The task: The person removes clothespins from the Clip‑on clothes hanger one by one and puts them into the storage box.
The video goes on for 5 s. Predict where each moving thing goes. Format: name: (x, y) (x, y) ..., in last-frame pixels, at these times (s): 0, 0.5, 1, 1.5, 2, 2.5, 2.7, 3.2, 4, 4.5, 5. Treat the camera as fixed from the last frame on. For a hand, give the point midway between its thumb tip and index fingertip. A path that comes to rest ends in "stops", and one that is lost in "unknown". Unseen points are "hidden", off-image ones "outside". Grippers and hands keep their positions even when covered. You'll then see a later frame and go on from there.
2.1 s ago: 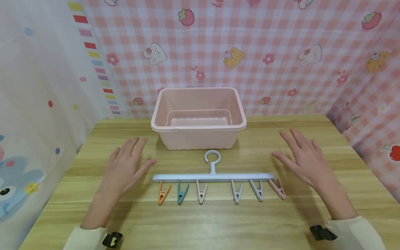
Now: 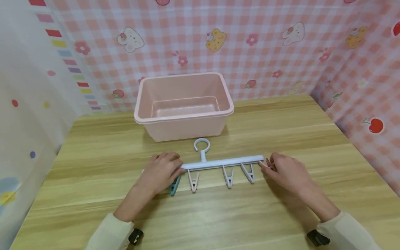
light blue clip hanger: (204, 165) (203, 164) (203, 164) (200, 163) (196, 161) (193, 161) (193, 162) (192, 163) (189, 163) (186, 164) (188, 166)
pink clothespin: (267, 166) (269, 162) (272, 160) (273, 157) (271, 156) (269, 155) (271, 154) (271, 155) (269, 156) (265, 159) (271, 157)
gray-blue clothespin: (249, 174) (248, 172) (249, 171) (249, 166) (240, 166) (238, 165) (240, 166) (238, 165) (239, 164) (233, 162) (235, 161)
right hand: (262, 165) (263, 160) (266, 157) (266, 154) (263, 154) (262, 153) (263, 152) (263, 152) (260, 154) (254, 159) (260, 157)

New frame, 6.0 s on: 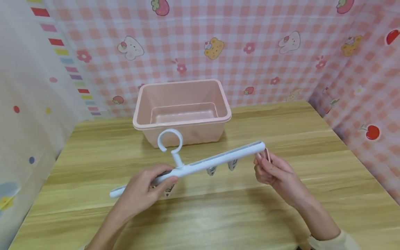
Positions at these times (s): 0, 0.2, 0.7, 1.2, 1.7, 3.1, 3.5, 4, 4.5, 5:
pink clothespin: (266, 157) (265, 156) (264, 156) (265, 157) (264, 156) (261, 158) (261, 157) (260, 156) (260, 155) (258, 154)
gray-blue clothespin: (233, 165) (231, 165) (230, 162) (228, 164) (226, 168) (225, 165) (224, 167) (224, 168) (228, 161) (225, 162)
right hand: (255, 161) (255, 160) (253, 154) (253, 156) (255, 161) (251, 158) (249, 157) (250, 162) (250, 154) (247, 153)

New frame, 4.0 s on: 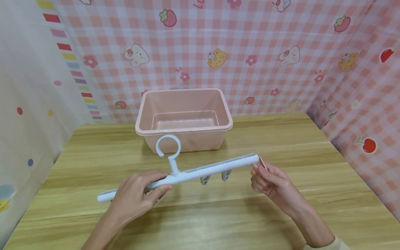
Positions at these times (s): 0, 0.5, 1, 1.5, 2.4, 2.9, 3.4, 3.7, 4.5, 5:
light blue clip hanger: (176, 177) (180, 175) (178, 175) (175, 176) (173, 179) (173, 177) (177, 175) (175, 174) (168, 174) (167, 178)
pink clothespin: (262, 165) (262, 163) (259, 162) (259, 160) (261, 165) (259, 166) (256, 167) (255, 166) (253, 129) (238, 115)
gray-blue clothespin: (226, 175) (230, 169) (227, 169) (225, 172) (224, 179) (225, 178) (229, 171) (228, 170) (220, 170) (217, 176)
left hand: (173, 181) (177, 179) (175, 180) (173, 181) (170, 183) (170, 182) (174, 180) (172, 178) (165, 179) (163, 181)
right hand: (252, 170) (252, 162) (248, 161) (251, 164) (255, 170) (256, 169) (253, 164) (250, 163) (245, 135) (231, 119)

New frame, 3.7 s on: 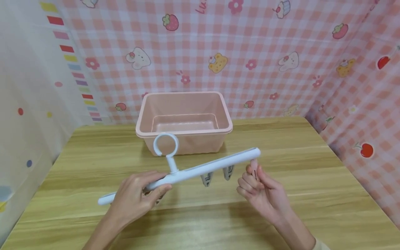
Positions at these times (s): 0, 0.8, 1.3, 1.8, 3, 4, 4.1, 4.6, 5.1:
light blue clip hanger: (175, 176) (168, 176) (167, 181) (166, 184) (166, 184) (167, 181) (168, 181) (169, 178) (171, 176)
pink clothespin: (254, 169) (253, 133) (238, 118) (215, 109) (195, 127) hidden hidden hidden hidden
gray-blue clothespin: (227, 172) (220, 173) (217, 179) (213, 183) (211, 183) (213, 180) (214, 180) (216, 176) (218, 174)
left hand: (172, 180) (165, 181) (163, 183) (162, 186) (161, 185) (163, 183) (164, 182) (165, 179) (166, 178)
right hand: (250, 166) (245, 138) (231, 122) (212, 113) (196, 113) (229, 118) (236, 121) (251, 146) (232, 162)

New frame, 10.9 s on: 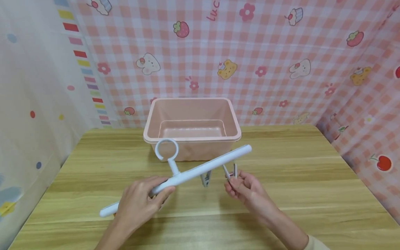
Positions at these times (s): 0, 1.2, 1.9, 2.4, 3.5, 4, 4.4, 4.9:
left hand: (174, 183) (172, 184) (174, 184) (174, 184) (167, 190) (168, 187) (170, 183) (170, 184)

